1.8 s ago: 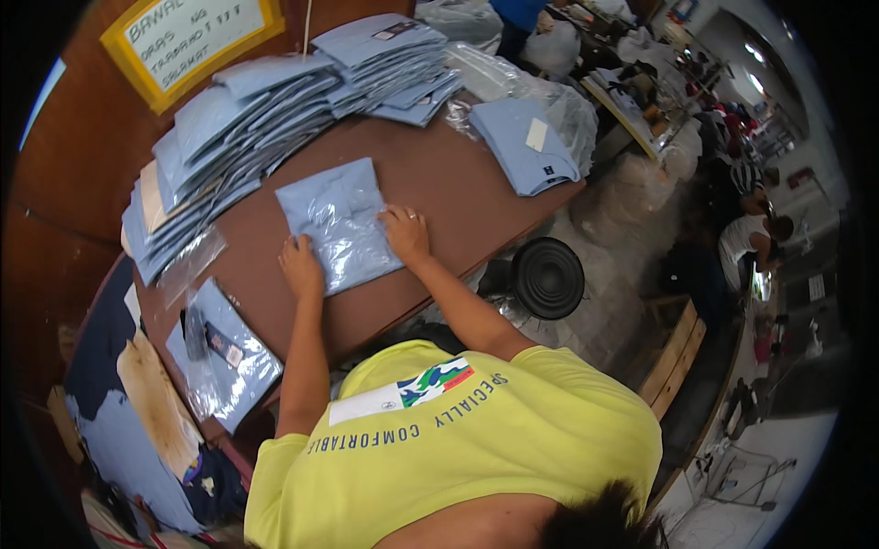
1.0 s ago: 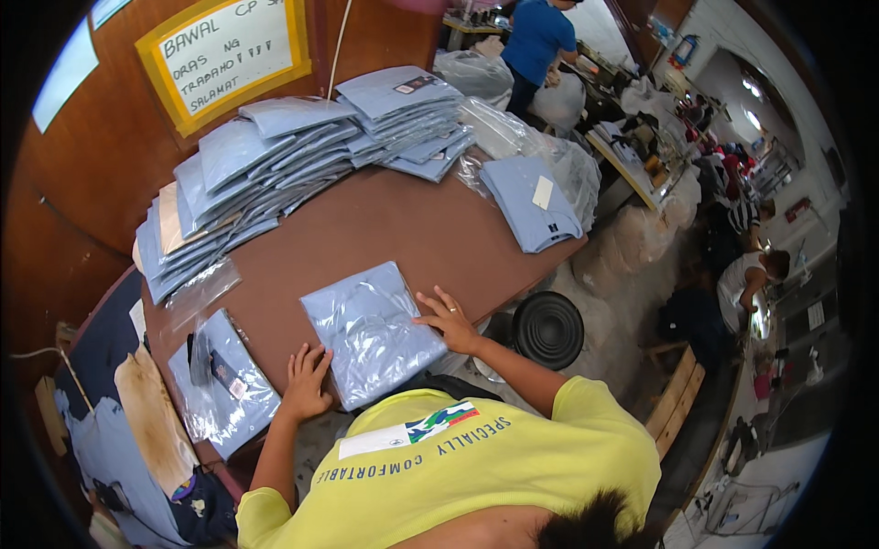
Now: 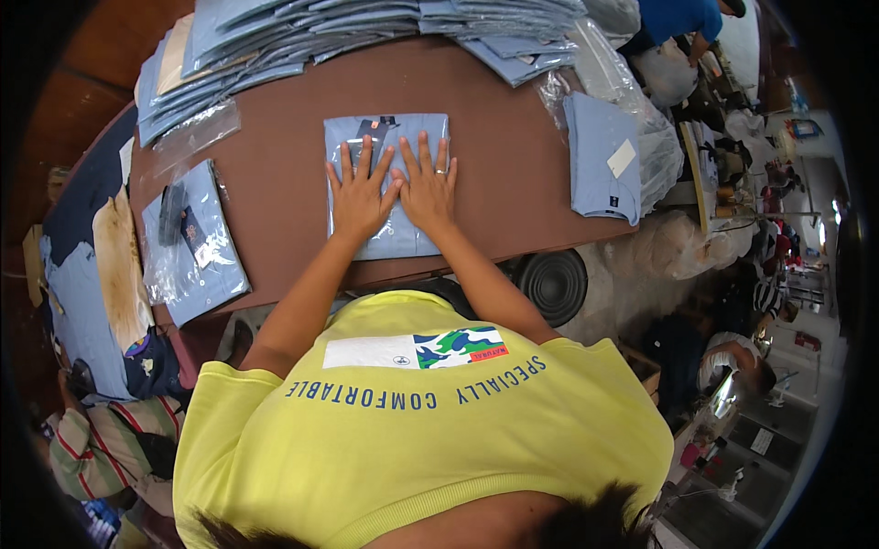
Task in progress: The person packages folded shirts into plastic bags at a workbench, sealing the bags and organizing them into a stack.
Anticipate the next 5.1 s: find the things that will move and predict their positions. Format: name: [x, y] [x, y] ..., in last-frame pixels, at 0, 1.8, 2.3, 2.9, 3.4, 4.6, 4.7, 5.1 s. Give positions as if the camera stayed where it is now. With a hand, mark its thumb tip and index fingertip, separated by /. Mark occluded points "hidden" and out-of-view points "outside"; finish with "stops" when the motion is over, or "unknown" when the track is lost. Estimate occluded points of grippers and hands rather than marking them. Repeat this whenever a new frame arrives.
light blue shirt packed in clear plastic: [389, 185] outside outside stops
folded light blue shirt with hang tag: [604, 156] [604, 156] [608, 159] [592, 156] [592, 155] [378, 185] [378, 183] [379, 191]
left hand: [399, 184]/[390, 150] [400, 139]/[376, 107] [498, 182]/[497, 163] [580, 180]/[566, 173] [577, 174]/[570, 172] [362, 225]/[348, 194] [329, 230]/[307, 200] [239, 255]/[230, 250]
right hand: [395, 177]/[404, 144] outside [590, 77]/[600, 71] [618, 194]/[619, 197] [621, 187]/[619, 185] [402, 211]/[411, 177] [406, 209]/[411, 178] [260, 225]/[230, 212]

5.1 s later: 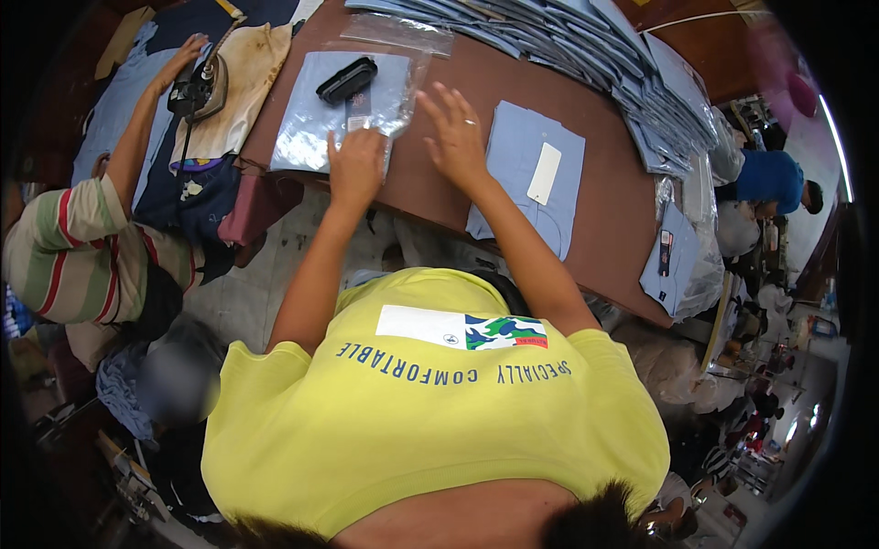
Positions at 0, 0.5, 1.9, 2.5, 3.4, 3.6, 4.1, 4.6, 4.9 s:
clear plastic bag: [343, 113] [415, 136] [516, 212] [526, 214] [525, 183] [528, 179] [542, 158] [549, 131] [528, 132]
black brush: [346, 78] [354, 90] stops
left hand: [387, 149]/[378, 139] [368, 118]/[363, 102] [469, 206]/[499, 200] [564, 163]/[551, 166] [561, 143]/[548, 156] [563, 134]/[548, 146] [568, 103]/[551, 112] [560, 77]/[537, 71] [561, 89]/[537, 83]
right hand: [432, 138]/[422, 107] [485, 148]/[480, 138] [558, 201]/[564, 181] [571, 197]/[573, 190] [565, 170]/[566, 160] [574, 161]/[578, 153] [596, 174]/[599, 171] [607, 196]/[610, 185] [575, 162]/[605, 133]

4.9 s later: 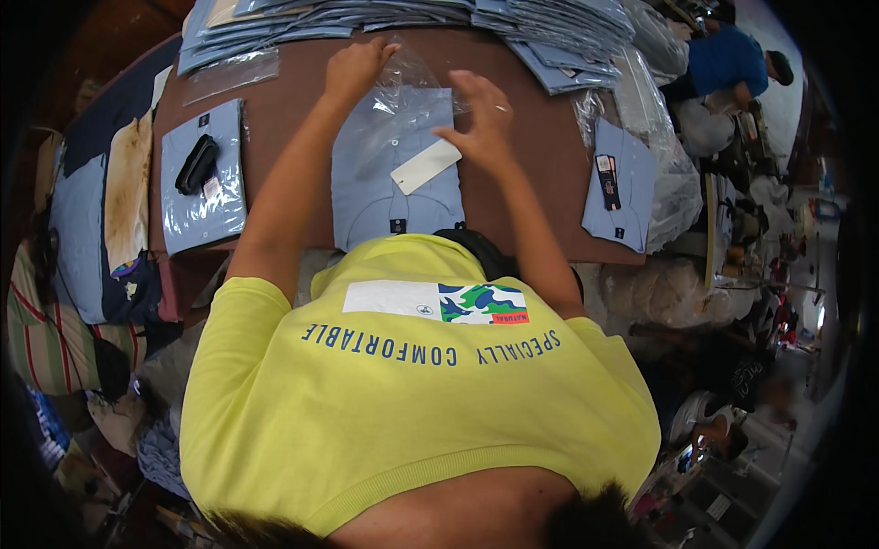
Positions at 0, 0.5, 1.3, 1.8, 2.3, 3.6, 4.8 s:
clear plastic bag: [389, 107] [409, 76] [390, 79] [336, 75] [345, 73] [408, 59] [409, 53]
left hand: [399, 47]/[375, 53] [372, 30]/[353, 35] [446, 58]/[483, 23] outside [301, 28]/[302, 24] [344, 101]/[340, 91] [364, 63]/[361, 45]
right hand: [438, 123]/[458, 76] [446, 139]/[439, 137] [476, 83]/[461, 74] [448, 165]/[424, 154] [380, 106]/[382, 78] [464, 92]/[467, 87] [462, 78]/[464, 77]

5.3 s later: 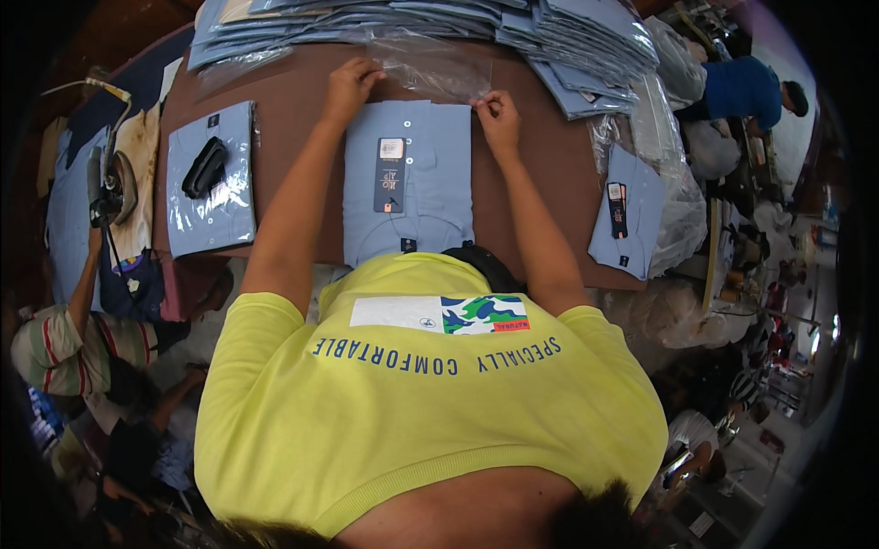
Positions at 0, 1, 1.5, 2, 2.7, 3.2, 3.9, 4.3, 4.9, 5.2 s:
clear plastic bag: [429, 66] [418, 83] [414, 86] [409, 96] [407, 117] [406, 113] [404, 135] [404, 168] [405, 184] [406, 176]
left hand: [382, 75]/[378, 67] [349, 123]/[350, 118] [338, 109]/[337, 103] [340, 154]/[340, 149] [342, 179]/[336, 174] [343, 160]/[343, 157] [346, 218]/[349, 213] [345, 262]/[345, 250] [355, 255]/[356, 239] [350, 232]/[355, 225]
right hand: [479, 100]/[484, 100] [472, 137]/[478, 134] [458, 147]/[462, 134] [467, 156]/[474, 155] [463, 185]/[470, 163] [406, 218]/[392, 204] [466, 202]/[470, 196] [469, 240]/[469, 235] [457, 253]/[459, 230] [459, 233]/[455, 226]

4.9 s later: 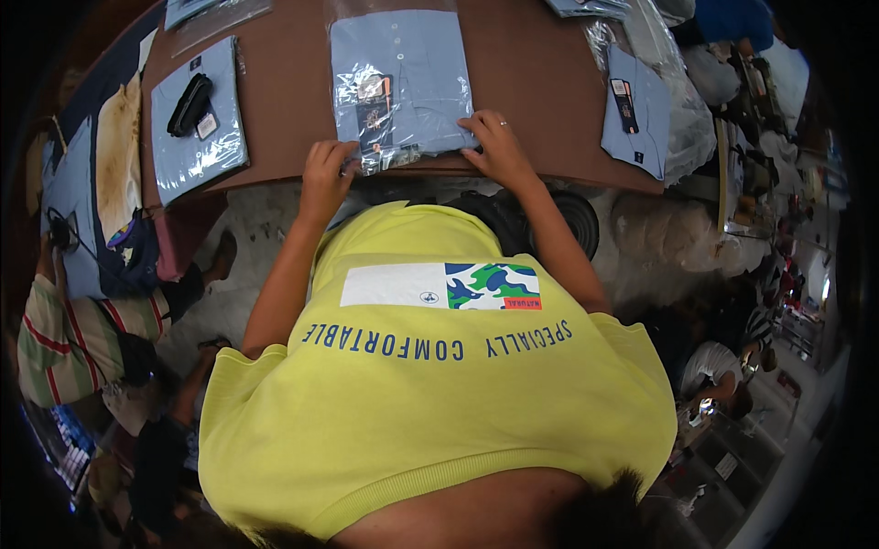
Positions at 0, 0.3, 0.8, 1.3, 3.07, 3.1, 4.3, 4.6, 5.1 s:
folded light blue shirt with hang tag: [401, 84] [401, 67] [402, 41] [402, 33] [401, 38] [401, 39] [411, 57] [411, 56] [430, 43]
clear plastic bag: [401, 82] [401, 73] [402, 47] [404, 44] [402, 51] [402, 52] [411, 74] [412, 73] [431, 59]
left hand: [354, 164]/[354, 144] [347, 139]/[352, 128] [352, 102]/[359, 90] [366, 105]/[378, 90] [355, 129]/[365, 121] [353, 127]/[365, 121] [434, 99]/[435, 66] [424, 97]/[414, 59] [393, 122]/[393, 89]
right hand: [465, 150]/[463, 124] [464, 129]/[459, 119] [460, 95]/[453, 90] [468, 109]/[480, 98] [470, 119]/[502, 105] [468, 120]/[496, 106] [470, 166]/[484, 153] [475, 185]/[485, 174] [461, 70]/[466, 73]

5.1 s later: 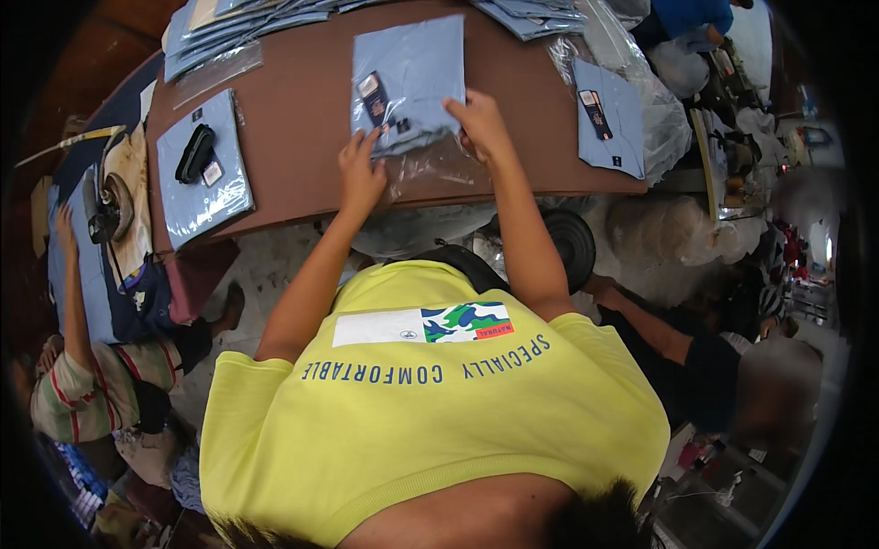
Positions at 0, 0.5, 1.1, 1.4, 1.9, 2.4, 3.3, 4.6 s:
folded light blue shirt with hang tag: [408, 82] [414, 84] [405, 81] [393, 100] [392, 107] [392, 89] [388, 98] [390, 111]
clear plastic bag: [411, 97] [412, 97] [404, 99] [389, 118] [389, 118] [394, 108] [389, 116] [392, 130]
left hand: [383, 160]/[379, 129] [345, 154]/[369, 160] [367, 192]/[369, 186] [339, 205]/[336, 199] [411, 163]/[426, 131] [423, 144]/[430, 110] [333, 212]/[343, 203] [348, 200]/[347, 189]
right hand: [438, 104]/[443, 106] [400, 146]/[390, 114] [391, 131]/[377, 111] [419, 209]/[416, 176] [387, 222]/[391, 203] [414, 208]/[412, 198] [463, 190]/[432, 170] [460, 170]/[458, 167]

